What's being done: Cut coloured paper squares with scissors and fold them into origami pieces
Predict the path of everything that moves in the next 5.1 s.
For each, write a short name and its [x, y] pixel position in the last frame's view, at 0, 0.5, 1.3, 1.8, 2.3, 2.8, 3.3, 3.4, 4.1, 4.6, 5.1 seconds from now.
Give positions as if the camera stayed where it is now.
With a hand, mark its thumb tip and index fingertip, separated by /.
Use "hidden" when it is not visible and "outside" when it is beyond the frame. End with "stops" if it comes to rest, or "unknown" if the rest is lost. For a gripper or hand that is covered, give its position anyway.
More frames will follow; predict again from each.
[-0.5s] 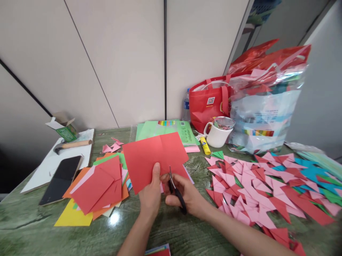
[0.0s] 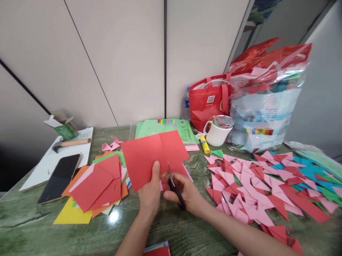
black-handled scissors: [174, 188] [175, 187] [177, 187] [177, 187] [176, 186] [177, 186] [180, 184] [179, 184] [179, 183] [174, 193] [192, 163]
red paper sheet: [153, 158] [154, 158] [158, 160] [158, 160] [158, 160] [158, 161] [162, 161] [162, 161] [162, 160] [142, 152] [162, 166]
left hand: [154, 162]/[155, 164] [154, 162]/[156, 165] [158, 163]/[151, 159] [158, 164]/[153, 160] [158, 164]/[153, 160] [160, 165]/[154, 161] [163, 166]/[159, 161] [163, 166]/[158, 161] [162, 165]/[158, 161] [147, 157]/[140, 152] [166, 175]/[158, 183]
right hand: [164, 197]/[165, 185] [162, 198]/[166, 188] [164, 196]/[171, 185] [163, 195]/[165, 183] [163, 195]/[165, 182] [163, 192]/[169, 184] [164, 191]/[172, 182] [164, 191]/[172, 182] [164, 189]/[172, 184] [163, 210]/[162, 194] [186, 157]/[179, 158]

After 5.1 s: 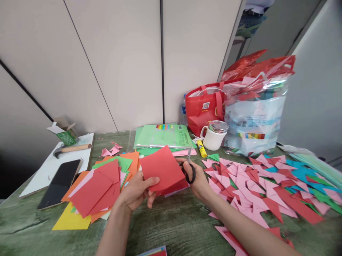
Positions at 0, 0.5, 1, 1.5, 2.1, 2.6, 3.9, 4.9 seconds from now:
black-handled scissors: [189, 166] [189, 169] [173, 188] stops
red paper sheet: [160, 169] [162, 158] [135, 159] [145, 161] [155, 163] stops
left hand: [163, 178]/[156, 186] [175, 181]/[170, 169] [149, 157]/[151, 154] unknown
right hand: [182, 161]/[177, 161] [182, 163]/[184, 163] [166, 198]/[164, 186] [166, 201]/[166, 190] [165, 209]/[165, 188] [165, 202]/[165, 188] [165, 199]/[166, 190] [163, 200]/[165, 187]

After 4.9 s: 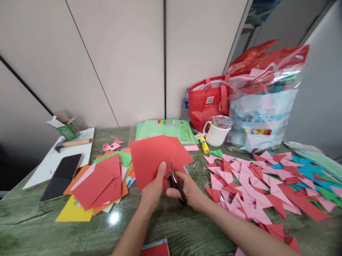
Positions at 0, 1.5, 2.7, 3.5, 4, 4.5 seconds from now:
right hand: [165, 195]/[167, 183] [164, 190]/[168, 185] [167, 186]/[169, 176] [166, 185]/[169, 176] [167, 184]/[170, 175] [167, 181]/[171, 177]

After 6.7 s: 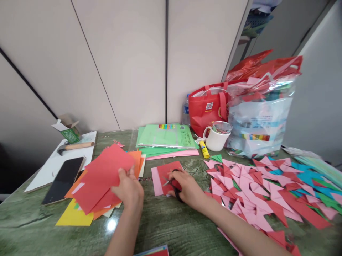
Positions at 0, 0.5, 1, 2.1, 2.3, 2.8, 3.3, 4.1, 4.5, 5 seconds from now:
black-handled scissors: [174, 187] [178, 183] [193, 177] [173, 190] [173, 192] [176, 190] stops
red paper sheet: [108, 168] [108, 180] stops
red paper sheet: [169, 174] [170, 176] [169, 170] [154, 151] [157, 154] [162, 157] [161, 157] [159, 156] [161, 156] [162, 159]
left hand: [123, 167]/[110, 169] [153, 162]/[150, 163] [171, 168]/[174, 162] [161, 161]/[160, 159] [163, 162]/[164, 163] [168, 167]/[169, 177] [168, 168]/[170, 174] [166, 166]/[165, 166] stops
right hand: [170, 189]/[169, 181] [175, 179]/[173, 179] [182, 173]/[187, 172] [161, 208]/[163, 191] [163, 210]/[164, 192] [165, 203]/[166, 187] [166, 201]/[167, 187] [164, 198]/[168, 191] [162, 200]/[165, 192] [163, 202]/[164, 189]

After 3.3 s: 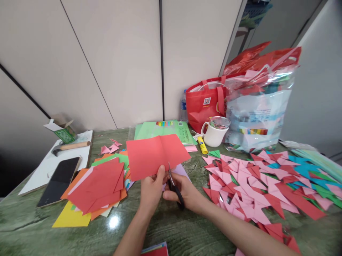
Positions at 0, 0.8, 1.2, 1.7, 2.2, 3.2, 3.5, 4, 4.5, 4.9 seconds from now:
left hand: [165, 167]/[168, 173] [163, 165]/[163, 164] [161, 163]/[159, 163] [162, 165]/[161, 165] [162, 165]/[161, 165] [163, 166]/[160, 164] [163, 166]/[161, 164] [165, 168]/[164, 165] stops
right hand: [163, 201]/[164, 186] [161, 197]/[166, 190] [159, 200]/[163, 191] [161, 202]/[162, 188] [160, 202]/[163, 188] [160, 197]/[166, 192] [160, 197]/[167, 192] [162, 196]/[164, 182] [162, 193]/[166, 183] [162, 191]/[167, 184]

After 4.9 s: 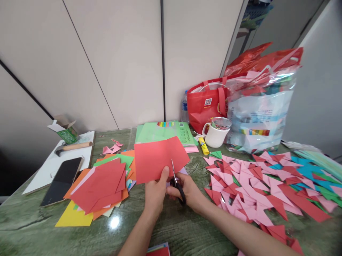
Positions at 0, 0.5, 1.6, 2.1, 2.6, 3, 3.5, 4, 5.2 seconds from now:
black-handled scissors: [176, 184] [176, 184] [192, 178] [192, 166] [193, 170] [192, 171] [173, 192] [172, 192] [175, 188]
red paper sheet: [161, 159] [161, 159] hidden [169, 180] [171, 159] [165, 159] [151, 155] [148, 159] [154, 159]
right hand: [163, 191]/[168, 184] [163, 189]/[168, 184] [180, 173]/[184, 166] [182, 161]/[181, 160] [185, 161]/[186, 159] [181, 166]/[184, 160] [163, 208]/[163, 194] [165, 207]/[161, 196] [168, 208]/[164, 191]

